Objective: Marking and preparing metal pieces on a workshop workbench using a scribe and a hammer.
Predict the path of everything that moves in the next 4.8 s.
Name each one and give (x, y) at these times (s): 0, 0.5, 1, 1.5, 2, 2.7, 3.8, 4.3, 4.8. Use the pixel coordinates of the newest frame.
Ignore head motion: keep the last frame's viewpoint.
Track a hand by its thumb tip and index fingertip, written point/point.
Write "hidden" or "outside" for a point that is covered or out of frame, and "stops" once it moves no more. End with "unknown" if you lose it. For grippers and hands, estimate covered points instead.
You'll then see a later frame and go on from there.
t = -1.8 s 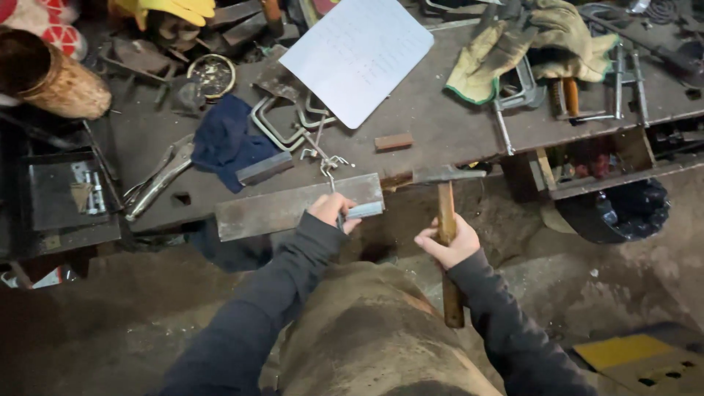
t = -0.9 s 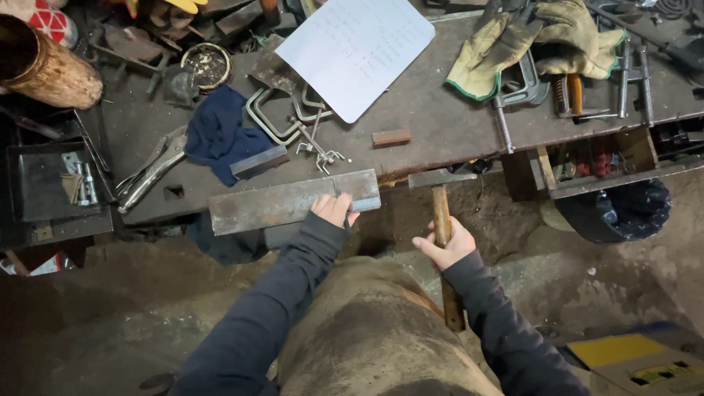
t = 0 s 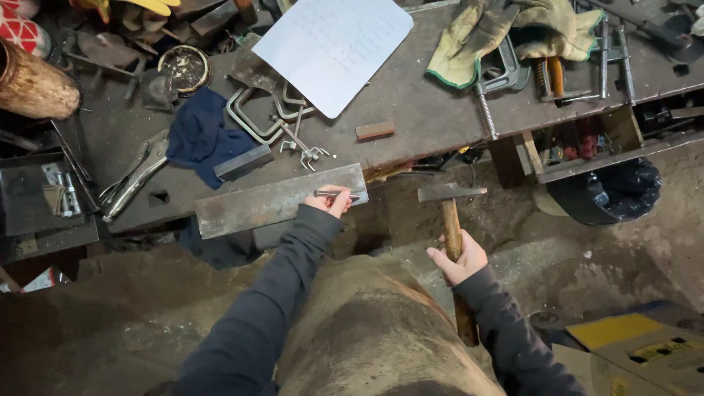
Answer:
wooden-handled hammer: (452, 228) (448, 230) (456, 233) (430, 230) (437, 230) (454, 225) (442, 236) (438, 235) (391, 218)
thin steel scribe punch: (333, 195) (335, 195) (345, 199) (356, 201) (362, 201) (297, 204) (317, 195) (324, 195) hidden
left hand: (345, 193)/(347, 194) (348, 194)/(349, 194) (356, 197)/(353, 194) (361, 200)/(356, 200) (363, 202)/(358, 201) (314, 199)/(313, 196) (330, 193)/(331, 191) (335, 195)/(334, 192) (350, 200)/(346, 194)
right hand: (431, 252)/(443, 241) (429, 252)/(440, 242) (446, 250)/(454, 242) (431, 254)/(435, 228) (428, 249)/(423, 233) (444, 246)/(447, 244) (429, 261)/(440, 251) (429, 259)/(438, 247) (396, 239)/(398, 218)

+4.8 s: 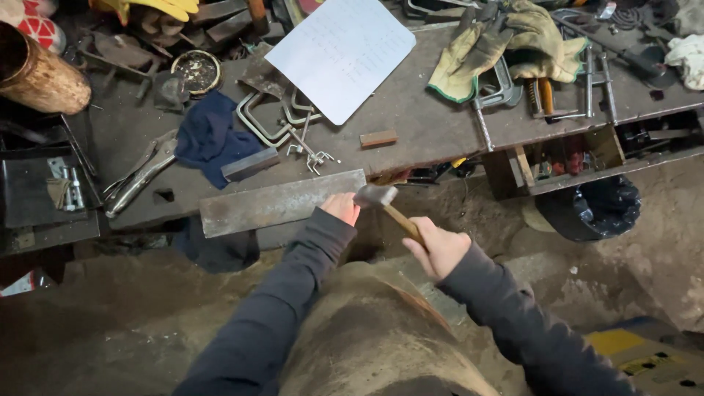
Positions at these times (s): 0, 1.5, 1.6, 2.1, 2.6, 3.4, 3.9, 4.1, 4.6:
wooden-handled hammer: (403, 222) (459, 254) (459, 254) (438, 251) (437, 248) (457, 249) (457, 247) (452, 248) (347, 274)
thin steel scribe punch: hidden (347, 186) (348, 157) (231, 163) (278, 198) (331, 208) (311, 232) (228, 247) (218, 250)
short steel angle piece: hidden (361, 165) (362, 148) (367, 169) stops
longer steel angle piece: (250, 165) (250, 165) (250, 165) (257, 164) (306, 190) (357, 204) (332, 214) (259, 233) (245, 243)
left hand: (357, 206)/(353, 200) (354, 174)/(350, 170) (363, 166)/(353, 153) (249, 179)/(237, 167) (298, 203)/(281, 192) (345, 215)/(331, 203) (314, 228)/(306, 218) (251, 247)/(232, 241) (236, 256)/(220, 246)
right hand: (408, 243)/(410, 222) (453, 277)/(459, 269) (454, 277)/(461, 269) (437, 274)/(442, 264) (422, 272)/(434, 261) (443, 275)/(456, 263) (446, 274)/(456, 258) (442, 276)/(453, 258) (339, 297)/(349, 287)

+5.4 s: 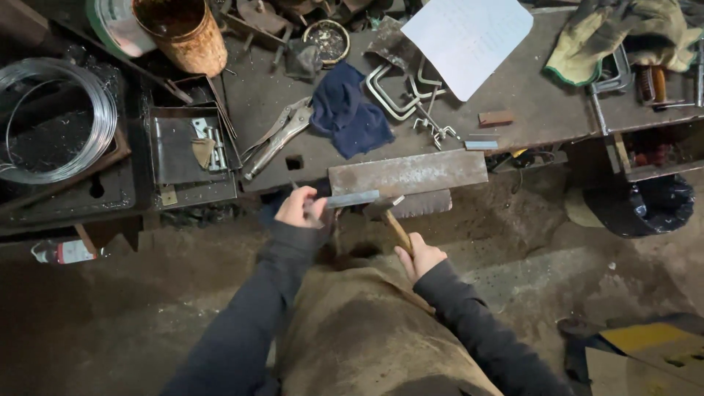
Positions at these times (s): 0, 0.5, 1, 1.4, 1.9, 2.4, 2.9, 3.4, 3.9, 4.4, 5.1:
wooden-handled hammer: (397, 229) (417, 238) (445, 259) (446, 261) (450, 257) (426, 214) (435, 219) (450, 245) (447, 256) (449, 255) (462, 251)
thin steel scribe punch: (307, 204) (342, 192) (350, 188) (351, 190) (356, 193) (366, 190) (376, 188) (319, 203) (340, 191) stops
longer steel angle piece: (351, 199) (366, 195) (371, 193) stops
left hand: (329, 204)/(313, 193) (361, 193)/(365, 188) (367, 191)/(366, 187) (368, 191)/(368, 188) (371, 191)/(369, 190) (379, 197)/(374, 190) (375, 196)/(372, 194) (337, 200)/(338, 198) (354, 190)/(354, 187) stops
right hand: (397, 250)/(409, 241) (413, 258)/(424, 250) (443, 283)/(449, 277) (443, 285)/(450, 280) (447, 278)/(453, 264) (433, 241)/(441, 221) (430, 243)/(439, 229) (437, 270)/(448, 260) (437, 282)/(446, 269) (442, 279)/(449, 269) (454, 279)/(461, 274)

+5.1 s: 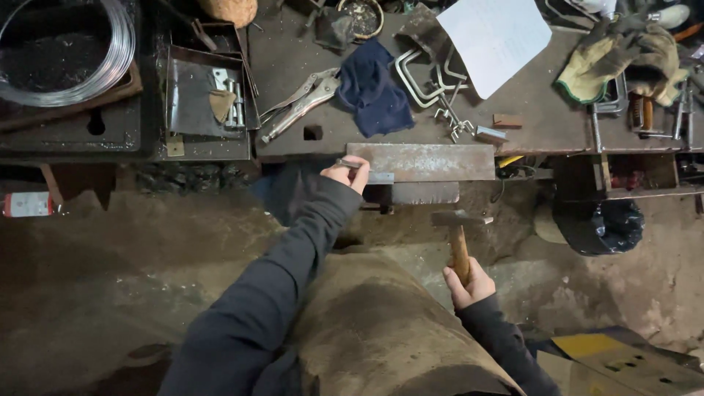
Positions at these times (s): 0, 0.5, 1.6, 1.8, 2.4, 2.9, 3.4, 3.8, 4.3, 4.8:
wooden-handled hammer: (458, 244) (459, 248) (459, 253) (457, 251) (453, 254) (453, 251) (455, 198) (481, 198) (471, 215) (445, 244)
thin steel scribe punch: (349, 164) (362, 186) (374, 182) (359, 159) (364, 155) (367, 156) (383, 163) (385, 167) (337, 148) (342, 158)
longer steel angle piece: (374, 177) (383, 173) (413, 165) (421, 161) stops
left hand: (366, 166)/(365, 164) (369, 189)/(371, 174) (381, 178)/(383, 163) (380, 161)/(377, 155) (377, 157)/(375, 157) (380, 158)/(376, 157) (388, 162)/(380, 162) (385, 169)/(380, 166) (359, 146)/(355, 148) (358, 159)/(356, 158)
right hand: (446, 270)/(452, 266) (444, 274)/(454, 266) (443, 280)/(454, 270) (442, 278)/(452, 268) (440, 280)/(450, 268) (442, 276)/(449, 267) (455, 224)/(463, 207) (473, 219)/(483, 193) (453, 233)/(465, 226) (433, 270)/(442, 264)

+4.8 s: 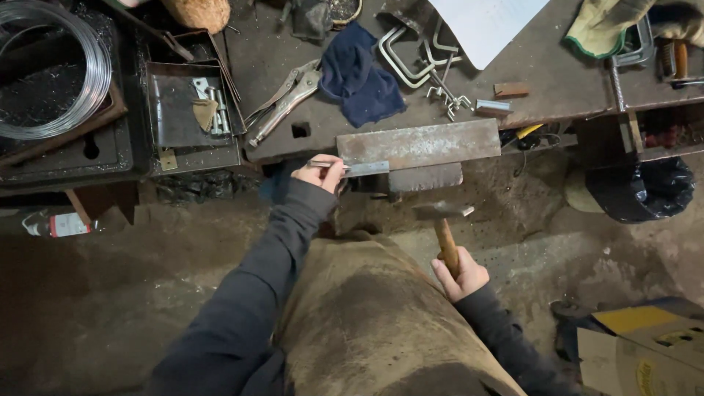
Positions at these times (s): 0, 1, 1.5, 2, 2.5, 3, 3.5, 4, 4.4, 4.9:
wooden-handled hammer: (444, 236) (437, 226) (432, 187) (436, 209) (445, 223) (445, 223) (444, 226) (442, 229) (446, 229) (490, 200)
thin steel scribe punch: (324, 165) (348, 167) (359, 167) (316, 175) (327, 176) (328, 176) (324, 174) (327, 179) (332, 178) (368, 148)
longer steel angle piece: (363, 169) (363, 169) (363, 169) (346, 166) (354, 165) (348, 165) (347, 163) (355, 161) (384, 148) (502, 101)
left hand: (339, 164)/(339, 162) (358, 165)/(353, 166) (360, 170)/(356, 167) (328, 166)/(328, 158) (344, 179)/(333, 168) (343, 174)/(332, 167) (341, 175)/(329, 167) (344, 177)/(332, 167) (351, 176)/(341, 165) (387, 144)/(376, 137)
right hand: (434, 264)/(443, 257) (436, 249)/(439, 239) (428, 209)/(436, 182) (430, 230)/(441, 224) (441, 246)/(446, 246) (441, 246)/(446, 246) (440, 249)/(447, 249) (438, 251)/(446, 247) (445, 251)/(453, 251) (501, 215)/(511, 206)

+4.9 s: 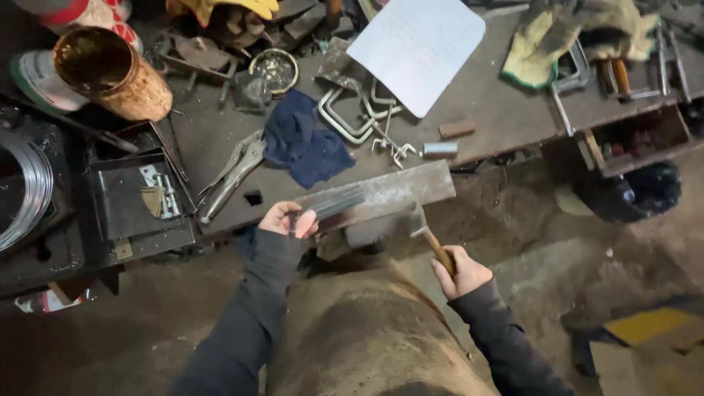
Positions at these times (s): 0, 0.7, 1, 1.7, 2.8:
wooden-handled hammer: (432, 242) (407, 207) (419, 213) stops
thin steel scribe punch: (293, 222) (379, 196) (402, 199) (380, 209) (374, 225)
longer steel angle piece: (336, 205) (421, 169) (443, 180) (419, 182) (451, 131)
left hand: (310, 216)/(300, 210) (398, 187)/(386, 179) (422, 196)/(411, 187) (398, 200)/(386, 195) (387, 215)/(382, 202)
right hand: (434, 262)/(443, 251) (445, 196)/(453, 158) (488, 174)/(492, 156) (474, 147)/(472, 145) (465, 131)/(459, 118)

